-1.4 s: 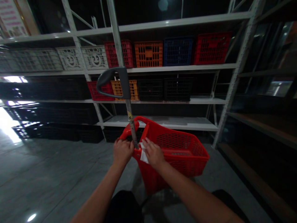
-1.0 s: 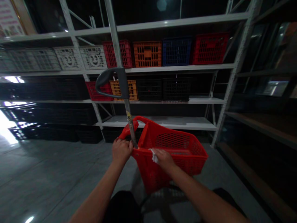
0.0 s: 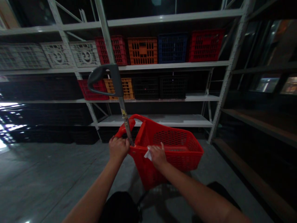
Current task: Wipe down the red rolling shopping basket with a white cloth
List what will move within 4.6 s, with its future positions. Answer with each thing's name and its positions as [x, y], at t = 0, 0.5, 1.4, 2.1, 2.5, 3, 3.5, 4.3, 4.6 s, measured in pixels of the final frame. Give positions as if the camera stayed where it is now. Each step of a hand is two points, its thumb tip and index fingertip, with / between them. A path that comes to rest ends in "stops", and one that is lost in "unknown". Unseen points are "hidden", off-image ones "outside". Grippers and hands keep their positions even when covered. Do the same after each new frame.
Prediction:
red rolling shopping basket: [161, 149] [157, 151] [157, 150] [152, 151] [150, 145] [150, 148] [149, 148] [149, 151] [150, 151]
white cloth: [148, 154] [165, 152] [140, 155] [180, 163] [167, 164] [183, 163] [184, 153] [183, 151] [181, 159]
left hand: [128, 139]/[126, 144] [125, 138]/[122, 144] [122, 138]/[120, 143] [131, 146]/[132, 144] [156, 149]/[152, 153] [152, 149]/[149, 154] [152, 152]/[148, 157] [146, 153]/[145, 159] [147, 153]/[145, 159]
right hand: [150, 150]/[146, 148] [170, 157]/[163, 151] [140, 151]/[139, 149] [181, 161]/[177, 158] [168, 161]/[163, 158] [184, 161]/[179, 158] [187, 152]/[185, 152] [187, 154]/[183, 150] [185, 162]/[180, 158]

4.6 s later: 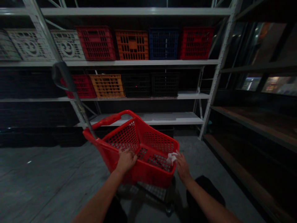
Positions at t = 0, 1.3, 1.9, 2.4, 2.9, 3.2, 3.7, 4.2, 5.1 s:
red rolling shopping basket: [140, 151] [142, 148] [141, 151] [141, 153] [141, 155] stops
white cloth: [172, 158] [174, 155] [163, 147] [167, 158] [162, 155] [161, 161] hidden hidden [157, 159]
left hand: [136, 154]/[135, 160] [160, 173]/[153, 174] [157, 174]/[152, 180] [153, 179]/[147, 185] [145, 186]/[139, 191] [141, 192]/[134, 196] [135, 197]/[129, 201] [135, 192]/[129, 196] [131, 189]/[125, 194]
right hand: [176, 160]/[171, 157] [181, 156]/[175, 153] [166, 144]/[166, 146] [171, 157]/[170, 160] [164, 155]/[166, 159] [164, 160]/[165, 164] unknown

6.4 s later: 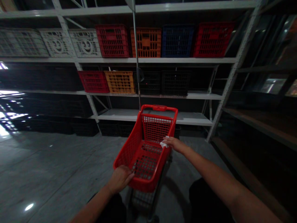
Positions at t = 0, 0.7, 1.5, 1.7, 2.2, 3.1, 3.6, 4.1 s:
red rolling shopping basket: [148, 150] [145, 148] [149, 146] [151, 142] [153, 144] [151, 145] [150, 144] [146, 146]
white cloth: [165, 143] [154, 147] [167, 141] [165, 142] [196, 133] [196, 124] [185, 119] [187, 127]
left hand: [134, 173]/[131, 178] [136, 167]/[130, 172] [146, 149]/[143, 152] [159, 145]/[153, 149] [160, 146]/[153, 151] [157, 148]/[152, 153] [155, 147]/[149, 152] [141, 147]/[138, 150]
right hand: [166, 145]/[161, 144] [156, 149]/[152, 148] [169, 139]/[167, 139] [167, 144]/[163, 141] [190, 141]/[196, 133] [196, 124]/[194, 120] [186, 122]/[183, 118] [189, 127]/[185, 128]

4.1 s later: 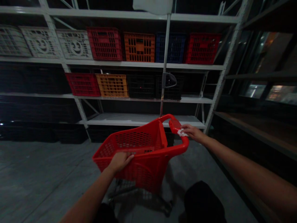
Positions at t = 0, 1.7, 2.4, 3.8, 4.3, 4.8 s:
red rolling shopping basket: [141, 154] [139, 149] [137, 146] [138, 146] [136, 146] [138, 147]
white cloth: [182, 133] [165, 141] [156, 138] [162, 128] [154, 133] hidden
left hand: [134, 155]/[131, 158] [151, 163]/[147, 149] [162, 154]/[156, 151] [158, 155]/[147, 154] [153, 154]/[144, 154] [147, 154]/[140, 153]
right hand: [184, 133]/[180, 133] [169, 140]/[167, 145] [162, 145]/[155, 139] [165, 132]/[161, 131] [152, 132]/[153, 134] unknown

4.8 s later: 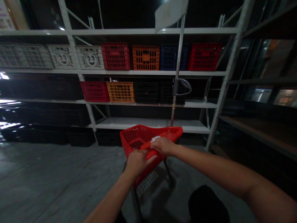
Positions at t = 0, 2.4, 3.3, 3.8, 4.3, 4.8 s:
white cloth: hidden hidden [154, 142] [176, 138] [175, 140] [180, 141]
left hand: [155, 155]/[148, 154] [142, 146]/[137, 140] [145, 144]/[138, 139] [152, 143]/[144, 139] [156, 142]/[148, 138] [155, 143]/[146, 140]

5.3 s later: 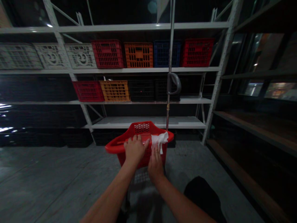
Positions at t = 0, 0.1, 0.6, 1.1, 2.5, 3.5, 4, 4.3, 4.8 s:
red rolling shopping basket: [142, 146] [141, 147] [141, 147] [142, 147] [153, 153] [159, 158] [157, 159] [155, 158] [154, 156]
white cloth: [160, 141] [158, 140] [168, 131] [168, 138] [140, 113] [124, 146] [135, 130] [133, 136] [131, 138]
left hand: [148, 140]/[140, 137] [147, 140]/[139, 136] [142, 143]/[136, 137] [132, 144]/[130, 137] [139, 149]/[137, 156] [128, 152]/[126, 148] [126, 152]/[118, 153] stops
right hand: [153, 158]/[154, 145] [155, 156]/[155, 144] [170, 132]/[164, 132] [169, 150]/[167, 143] [140, 113]/[139, 112] [124, 151]/[123, 146] [137, 137]/[133, 134] [134, 142]/[131, 139] [135, 142]/[131, 140]

